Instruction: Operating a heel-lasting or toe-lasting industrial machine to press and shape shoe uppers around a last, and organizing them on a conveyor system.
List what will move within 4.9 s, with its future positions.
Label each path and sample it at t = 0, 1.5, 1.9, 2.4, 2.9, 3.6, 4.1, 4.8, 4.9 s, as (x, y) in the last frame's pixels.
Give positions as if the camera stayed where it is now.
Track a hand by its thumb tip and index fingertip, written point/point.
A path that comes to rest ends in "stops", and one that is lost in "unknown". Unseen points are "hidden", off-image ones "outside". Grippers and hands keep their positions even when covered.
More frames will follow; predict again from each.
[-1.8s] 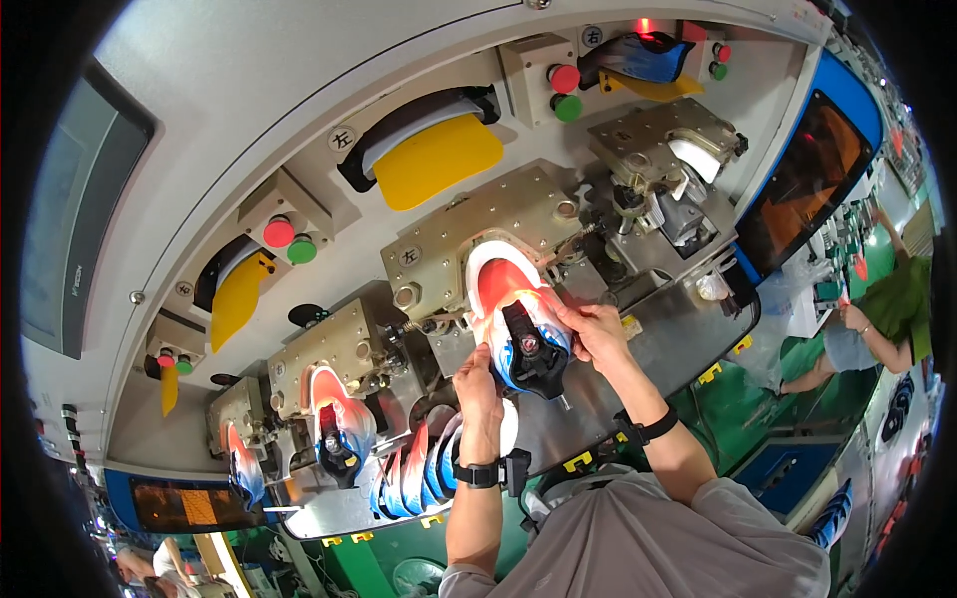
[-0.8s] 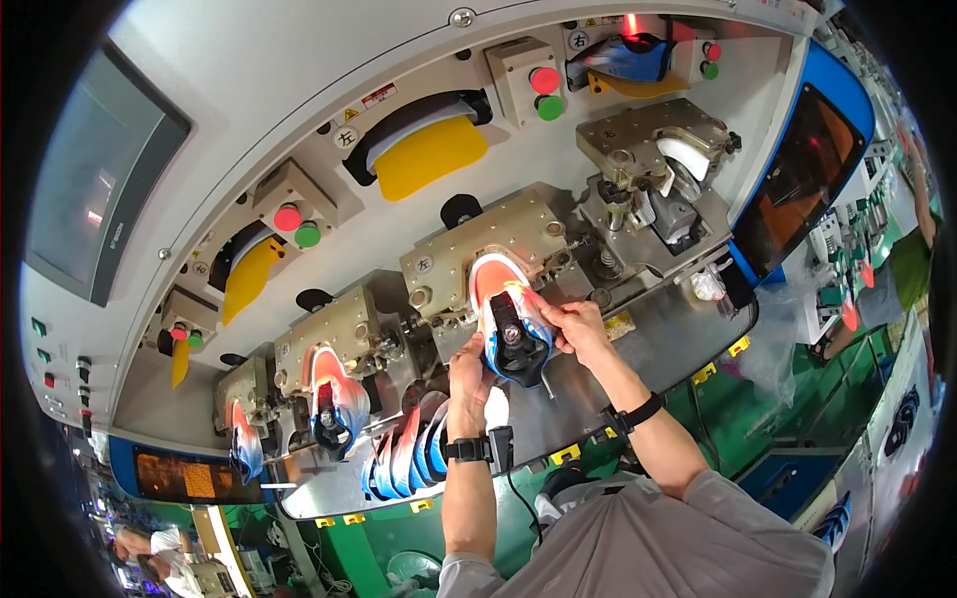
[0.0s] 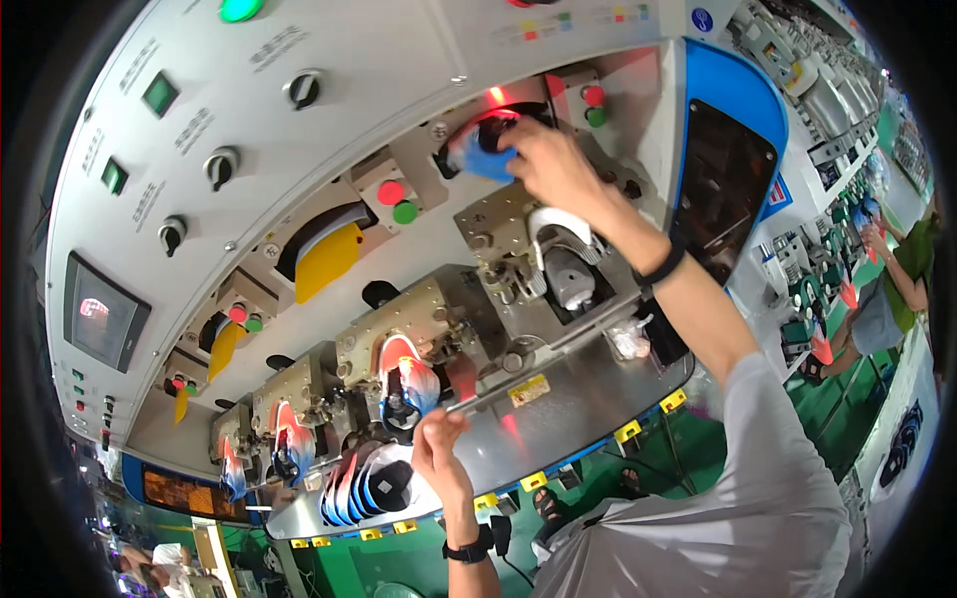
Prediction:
coral and blue shoe upper: (484, 152) (576, 289) (577, 288) (579, 290) (578, 292) stops
stack of coral and blue shoe uppers: (368, 486) (368, 486) (368, 486) (368, 486) (368, 486) (368, 486) (388, 479) stops
left hand: (426, 424)/(444, 413) (541, 300)/(553, 305) (542, 301)/(555, 305) (544, 301)/(556, 302) (541, 303)/(550, 298) (403, 507)/(396, 508) (348, 505)/(333, 492) stops
right hand: (514, 163)/(501, 137) (614, 279)/(617, 301) (615, 278)/(615, 298) (615, 279)/(615, 296) (607, 291)/(608, 308) (505, 505)/(506, 501) (364, 520)/(379, 492) (354, 506)/(370, 492) (364, 505)/(376, 494)

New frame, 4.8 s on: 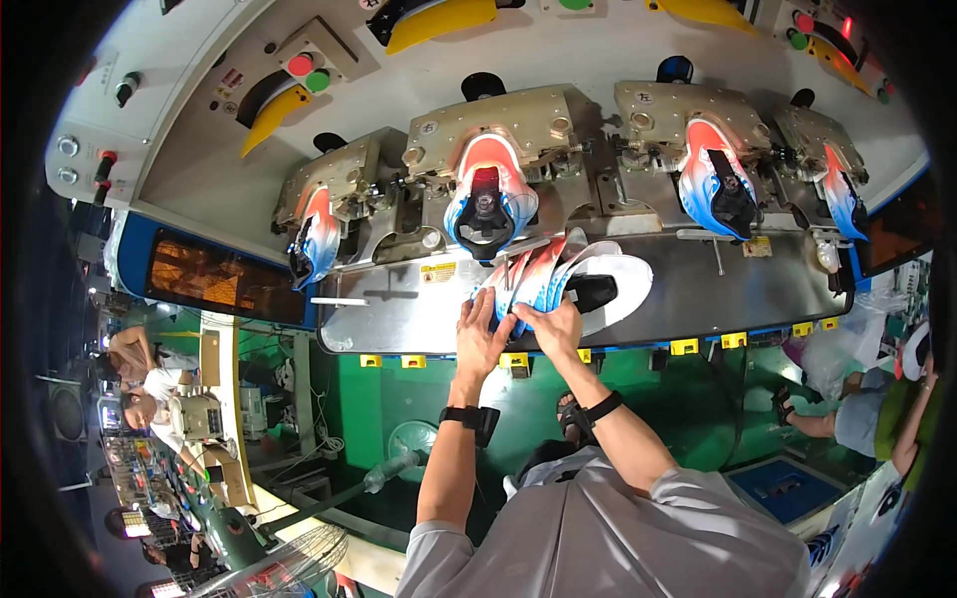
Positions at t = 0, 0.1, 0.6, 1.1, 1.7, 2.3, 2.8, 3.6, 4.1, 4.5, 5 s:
stack of coral and blue shoe uppers: (556, 287) (564, 285) (607, 333) (376, 366) (282, 371) (254, 351) (257, 340) (261, 311) (246, 331) (244, 345) (256, 344)
coral and blue shoe upper: hidden hidden hidden hidden (290, 363) (226, 190) (248, 116) stops
coral and blue shoe upper: hidden hidden hidden hidden hidden hidden hidden hidden (260, 305) (283, 218) (412, 18)
left hand: (513, 319)/(490, 291) (513, 317)/(489, 288) (549, 454)/(584, 394) (373, 410)/(394, 370) (313, 404)/(330, 368) (258, 403)/(276, 360) (256, 390)/(275, 347) (263, 365)/(288, 327) (253, 372)/(283, 318) (244, 390)/(265, 342) (252, 390)/(273, 342)
right hand: (512, 312)/(535, 298) (528, 314)/(544, 302) (609, 365)/(595, 341) (427, 391)/(416, 346) (307, 441)/(302, 405) (267, 222)/(262, 195) (252, 121)/(258, 93) (328, 108)/(336, 124) (279, 377)/(278, 342) (329, 296)/(333, 273) (434, 15)/outside

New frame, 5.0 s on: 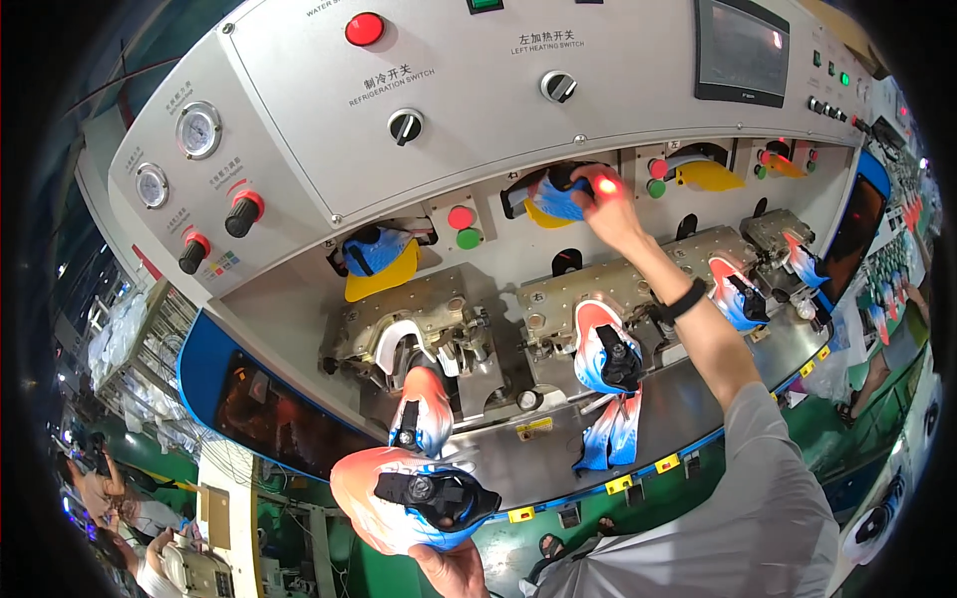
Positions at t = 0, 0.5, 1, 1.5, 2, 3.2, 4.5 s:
stack of coral and blue shoe uppers: (413, 501) (424, 491) (459, 472) (522, 415) (621, 449) (671, 374) (780, 157)
coral and blue shoe upper: hidden hidden hidden (654, 386) (717, 167) (703, 162) (703, 162)
left hand: (418, 551)/(411, 500) (432, 543)/(425, 498) (463, 522)/(455, 481) (569, 464)/(569, 414) (687, 453)/(631, 432) (741, 369)/(737, 341) (721, 330)/(712, 339)
right hand: (580, 196)/(580, 178) (655, 180)/(647, 194) (624, 264)/(617, 260) (727, 424)/(745, 404) (732, 168)/(733, 161) (814, 351)/(812, 310) (805, 166)/(800, 168)

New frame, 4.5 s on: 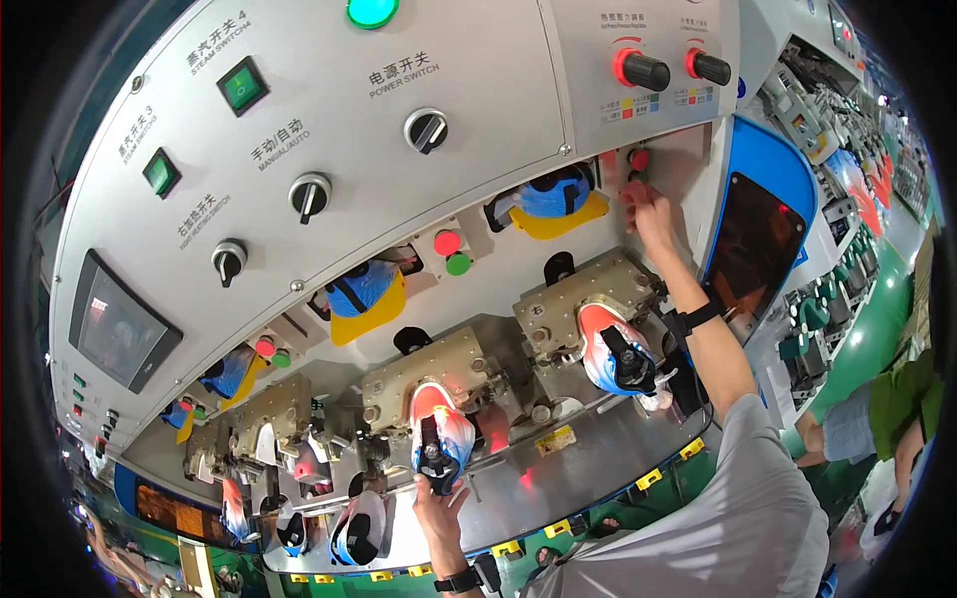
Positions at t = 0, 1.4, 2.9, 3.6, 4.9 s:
coral and blue shoe upper: (441, 437) outside outside outside outside
coral and blue shoe upper: (235, 508) (235, 508) (235, 508) (235, 508) outside
coral and blue shoe upper: (293, 531) (293, 531) outside outside hidden
left hand: (417, 478)/(438, 473) outside outside outside outside
right hand: (621, 185)/(617, 188) outside/(365, 588) outside (268, 565)/(261, 554) outside

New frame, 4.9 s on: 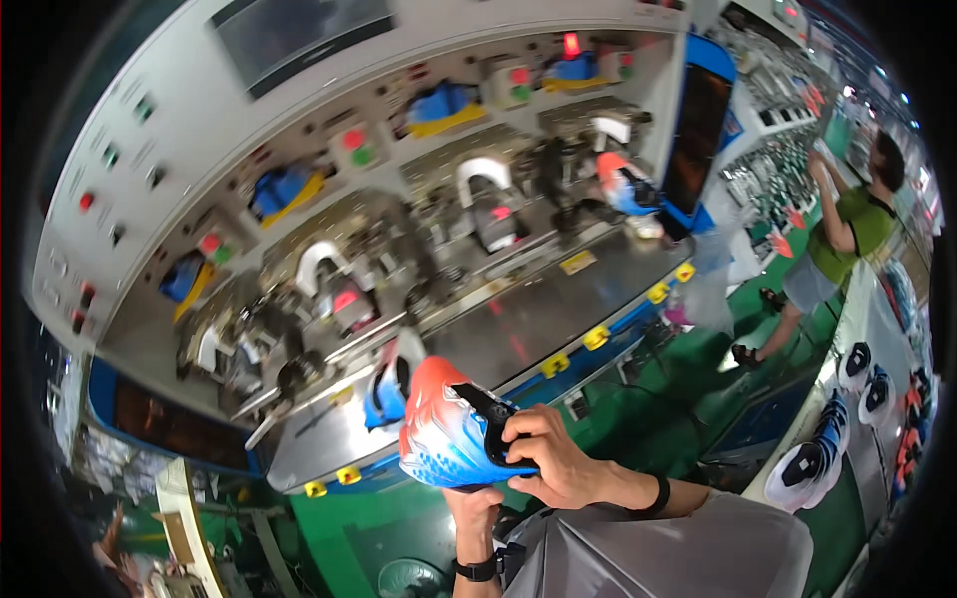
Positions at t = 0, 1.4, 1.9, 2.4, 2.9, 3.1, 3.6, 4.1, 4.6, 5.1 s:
coral and blue shoe upper: (456, 441) (716, 342) (778, 473) (756, 553) outside outside outside outside outside outside
coral and blue shoe upper: (628, 185) (753, 372) (778, 572) outside outside outside outside outside stops
coral and blue shoe upper: (461, 419) hidden hidden hidden hidden hidden hidden hidden outside outside
left hand: (510, 486)/(471, 434) (703, 366)/(720, 353) (736, 498)/(752, 500) (725, 564)/(738, 567) outside outside outside outside outside outside
right hand: (516, 480)/(519, 452) (741, 413)/(756, 406) (738, 574)/(749, 581) outside outside outside outside outside outside outside

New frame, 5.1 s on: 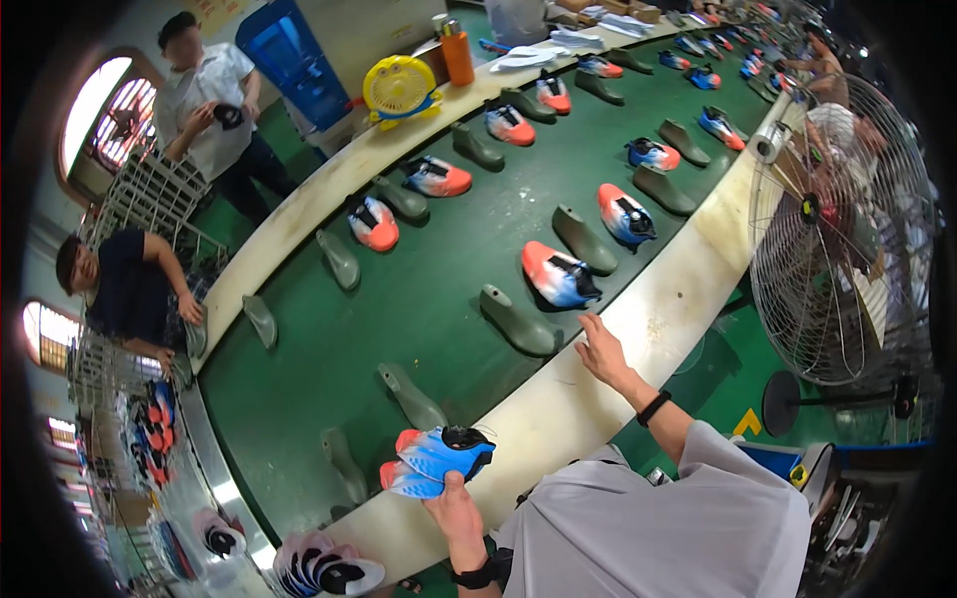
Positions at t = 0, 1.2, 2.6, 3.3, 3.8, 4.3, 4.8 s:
coral and blue shoe upper: (422, 481) (428, 533) (344, 505) hidden hidden hidden hidden
coral and blue shoe upper: (444, 451) (476, 363) (476, 363) hidden hidden hidden hidden
long stack of blue and white shoe uppers: (326, 568) (326, 568) (302, 588) (309, 571) outside outside outside
left hand: (454, 473)/(423, 451) (401, 557)/(411, 524) outside (324, 580)/(327, 553) outside outside outside
right hand: (576, 346)/(578, 320) (491, 443)/(477, 422) (308, 551)/(297, 547) (291, 579)/(292, 569) outside outside outside

